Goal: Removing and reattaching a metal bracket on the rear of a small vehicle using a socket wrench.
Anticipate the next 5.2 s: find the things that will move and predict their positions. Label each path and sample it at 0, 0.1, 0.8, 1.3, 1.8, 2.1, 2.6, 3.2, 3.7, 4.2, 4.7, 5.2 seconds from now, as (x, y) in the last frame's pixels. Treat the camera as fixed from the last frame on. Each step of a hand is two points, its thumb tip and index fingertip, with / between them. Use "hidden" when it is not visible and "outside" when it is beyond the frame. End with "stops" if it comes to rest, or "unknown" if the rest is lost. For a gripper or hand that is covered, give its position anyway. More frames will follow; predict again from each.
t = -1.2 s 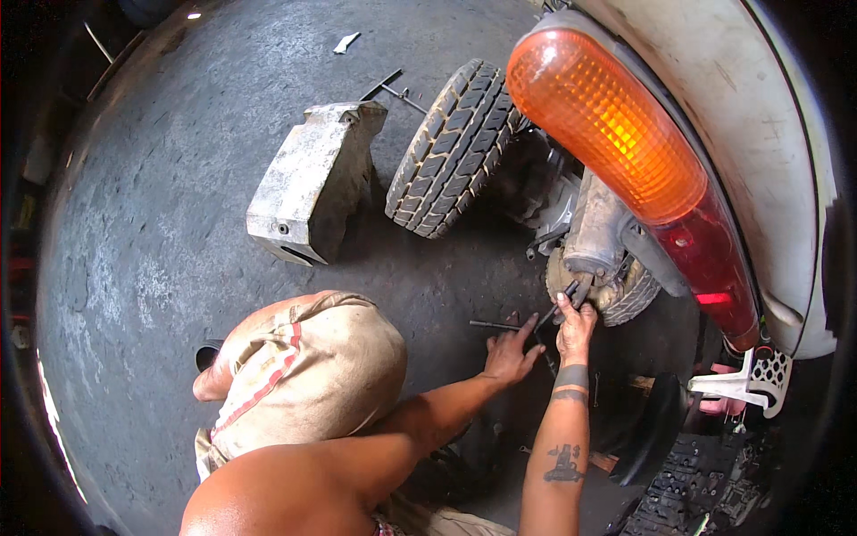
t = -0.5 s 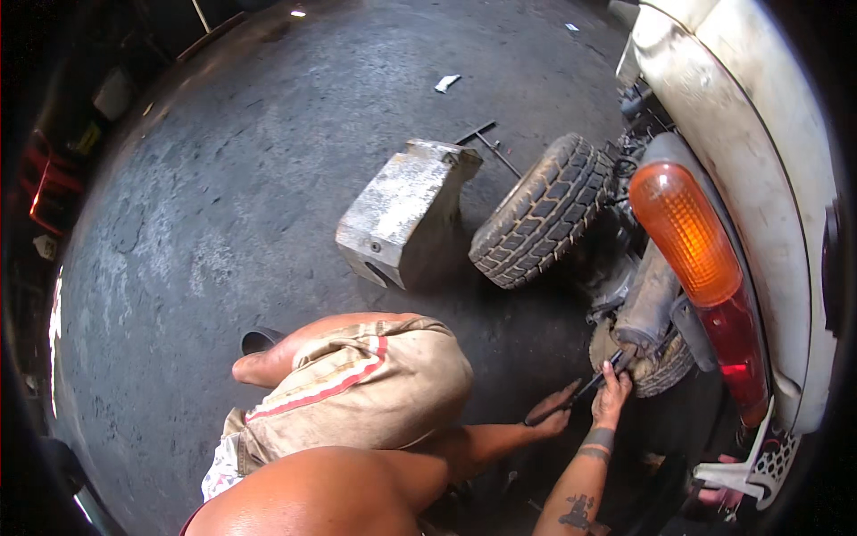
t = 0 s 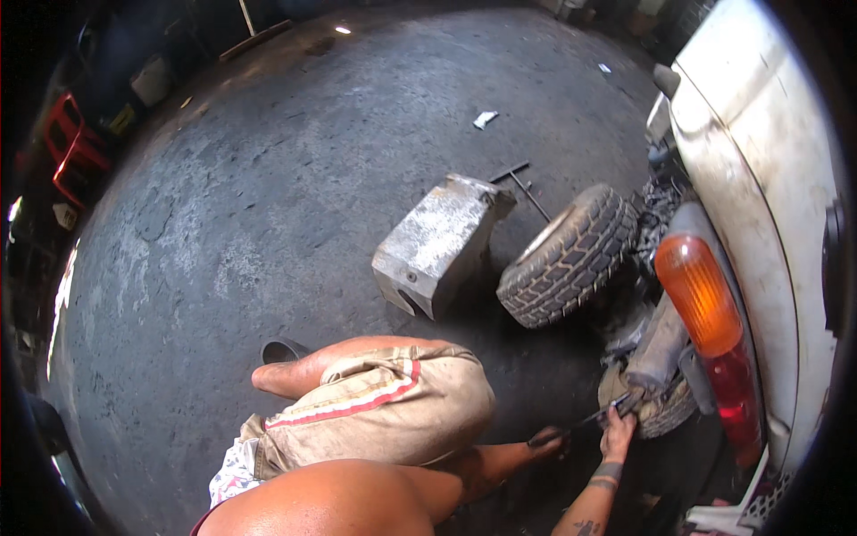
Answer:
black Y-shaped socket wrench: (569, 430) (573, 432) (577, 430) (575, 437) (583, 432) (586, 428) (574, 427) (576, 428) (583, 432) (588, 433) (580, 429) (550, 424)
left hand: (571, 426)/(571, 438) (572, 420)/(579, 443) (582, 445)/(573, 436) (581, 427)/(592, 443) (584, 429)/(574, 412) (583, 443)/(581, 426) (580, 428)/(588, 429) (581, 427)/(587, 425) (581, 439)/(583, 431) (585, 442)/(580, 433) (584, 444)/(576, 436) (579, 439)/(572, 424)
right hand: (610, 406)/(616, 402) (612, 406)/(618, 399) (604, 412)/(615, 404) (605, 413)/(613, 406) (607, 410)/(609, 408) (604, 410)/(605, 408) (606, 409)/(607, 406) (602, 412)/(606, 407) (612, 412)/(610, 409) (609, 410)/(607, 409) (612, 402)/(604, 405) (597, 386)/(593, 393)

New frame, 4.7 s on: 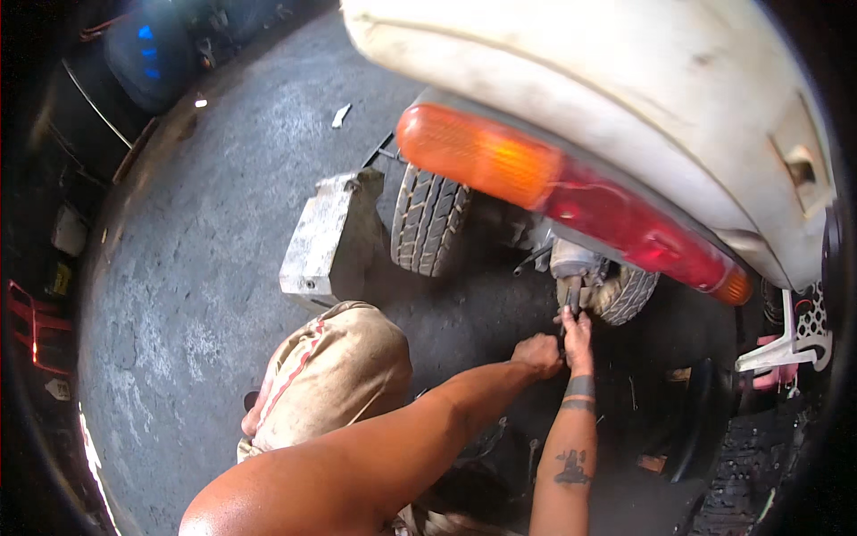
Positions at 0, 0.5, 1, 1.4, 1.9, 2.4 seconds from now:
black Y-shaped socket wrench: (561, 343) (527, 353) (491, 362) (462, 368) stops
left hand: (561, 357)/(550, 353) (557, 354)/(544, 343) (556, 352)/(536, 348) (459, 380)/(453, 343) (442, 500)/(468, 454) unknown
right hand: (566, 305)/(562, 311) (544, 297)/(547, 305) (545, 303)/(549, 314) (534, 375)/(546, 375) unknown

